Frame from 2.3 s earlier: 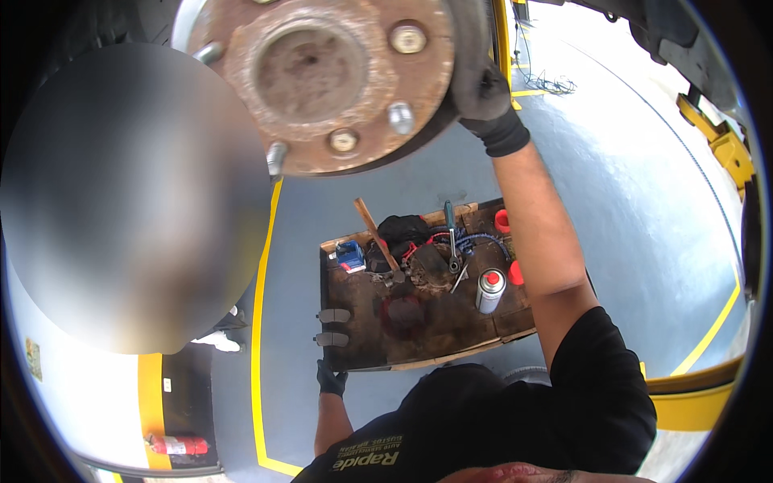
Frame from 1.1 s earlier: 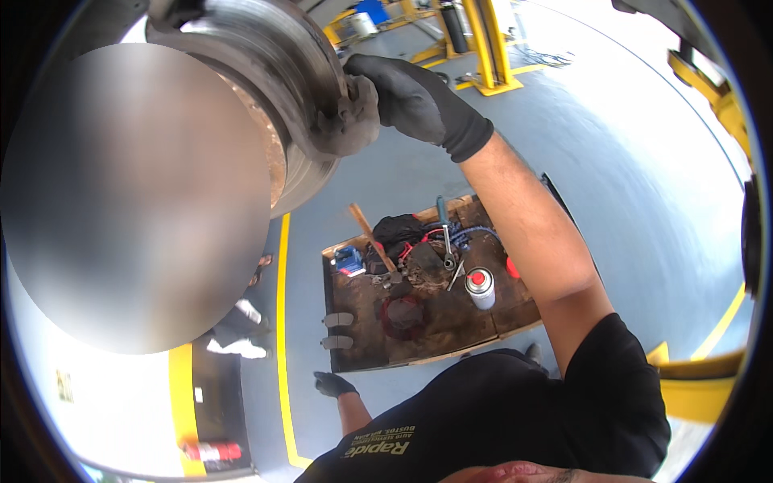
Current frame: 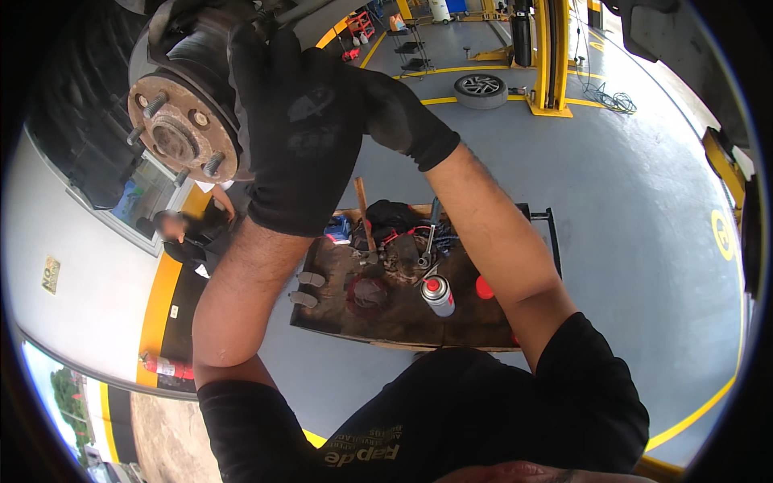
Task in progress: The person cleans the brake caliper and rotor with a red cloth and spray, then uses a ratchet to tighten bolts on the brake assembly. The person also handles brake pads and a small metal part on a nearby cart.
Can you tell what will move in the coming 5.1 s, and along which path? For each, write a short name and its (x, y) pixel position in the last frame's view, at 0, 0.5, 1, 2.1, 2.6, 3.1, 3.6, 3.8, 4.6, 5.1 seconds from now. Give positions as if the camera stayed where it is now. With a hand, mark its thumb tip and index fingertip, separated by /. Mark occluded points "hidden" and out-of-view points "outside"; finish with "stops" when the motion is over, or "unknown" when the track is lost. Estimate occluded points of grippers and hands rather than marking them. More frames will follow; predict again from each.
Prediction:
metal caliper slide pin: hidden hidden hidden (368, 57) (421, 88) (484, 211) (485, 324) (478, 328) (445, 309) (418, 293)
dirty dark red cloth: (367, 295) (367, 295) (367, 295) (367, 295) (367, 295) (367, 295) (366, 285) (369, 282) (405, 271) (414, 274)
left hand: (340, 82)/(333, 76) (349, 85)/(345, 76) (366, 78)/(350, 81) (184, 59)/(160, 24) (286, 62)/(277, 39) (348, 177)/(357, 147) (381, 295)/(377, 284) (382, 292)/(379, 285) (391, 288)/(402, 266) (403, 270)/(412, 256)
right hand: (358, 65)/(327, 65) (352, 70)/(319, 69) (351, 67)/(333, 65) (379, 44)/(370, 63) (446, 67)/(438, 70) (501, 202)/(490, 190) (501, 323)/(498, 315) (488, 329)/(483, 320) (428, 294)/(427, 285) (425, 297)/(431, 291)

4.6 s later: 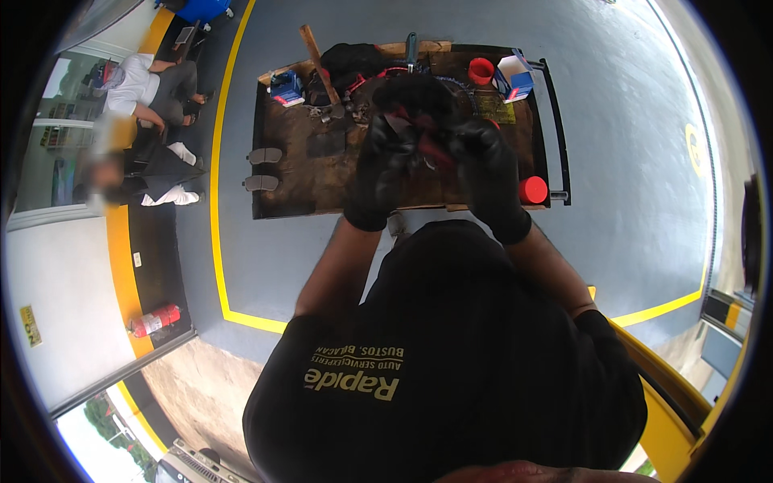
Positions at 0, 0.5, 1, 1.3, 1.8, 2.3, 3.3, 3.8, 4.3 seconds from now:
metal caliper slide pin: (469, 162) (442, 142) (446, 152) (441, 145) (451, 122) (437, 120) (451, 124) (445, 128) hidden
dirty dark red cloth: (414, 115) (428, 117) (438, 115) (417, 116) (432, 115) (423, 108) (430, 87) (431, 82) (435, 97)
left hand: (398, 139)/(406, 108) (412, 112)/(421, 93) (428, 108)/(431, 87) (431, 118)/(436, 95) (431, 114)/(436, 95) (410, 92)/(435, 75) (414, 83)/(429, 60) (430, 86)/(434, 65) (441, 110)/(448, 88)
right hand: (452, 143)/(449, 131) (454, 148)/(461, 138) (450, 161)/(459, 142) (450, 154)/(461, 138) (468, 145)/(476, 139) (452, 150)/(463, 132) (449, 151)/(465, 119) (457, 153)/(460, 122) (465, 145)/(465, 121)

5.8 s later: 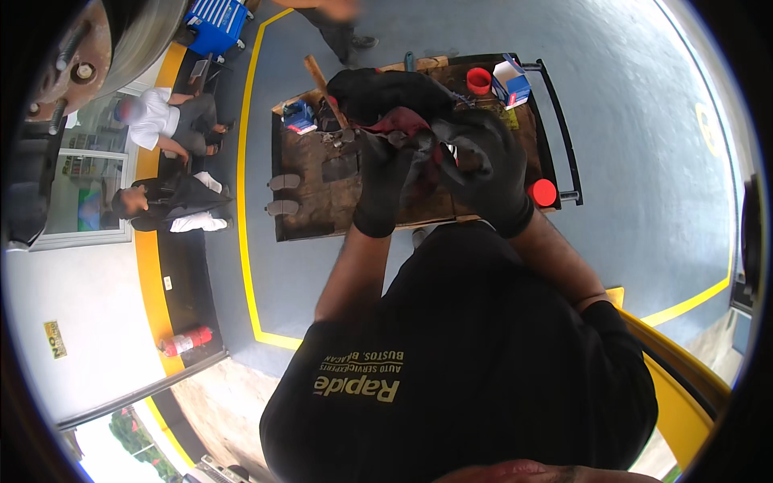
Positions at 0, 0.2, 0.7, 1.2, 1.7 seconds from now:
metal caliper slide pin: (432, 142) (431, 141) (426, 136) (411, 138) hidden
dirty dark red cloth: (400, 117) (382, 111) (387, 120) (379, 120) (393, 109)
left hand: (404, 135)/(410, 129) (402, 121)/(401, 107) (404, 146)/(402, 117) (345, 108)/(373, 79) (389, 121)/(395, 97)
right hand: (442, 151)/(441, 126) (436, 162)/(427, 141) (430, 151)/(437, 124) (423, 156)/(423, 130) (431, 155)/(433, 134)

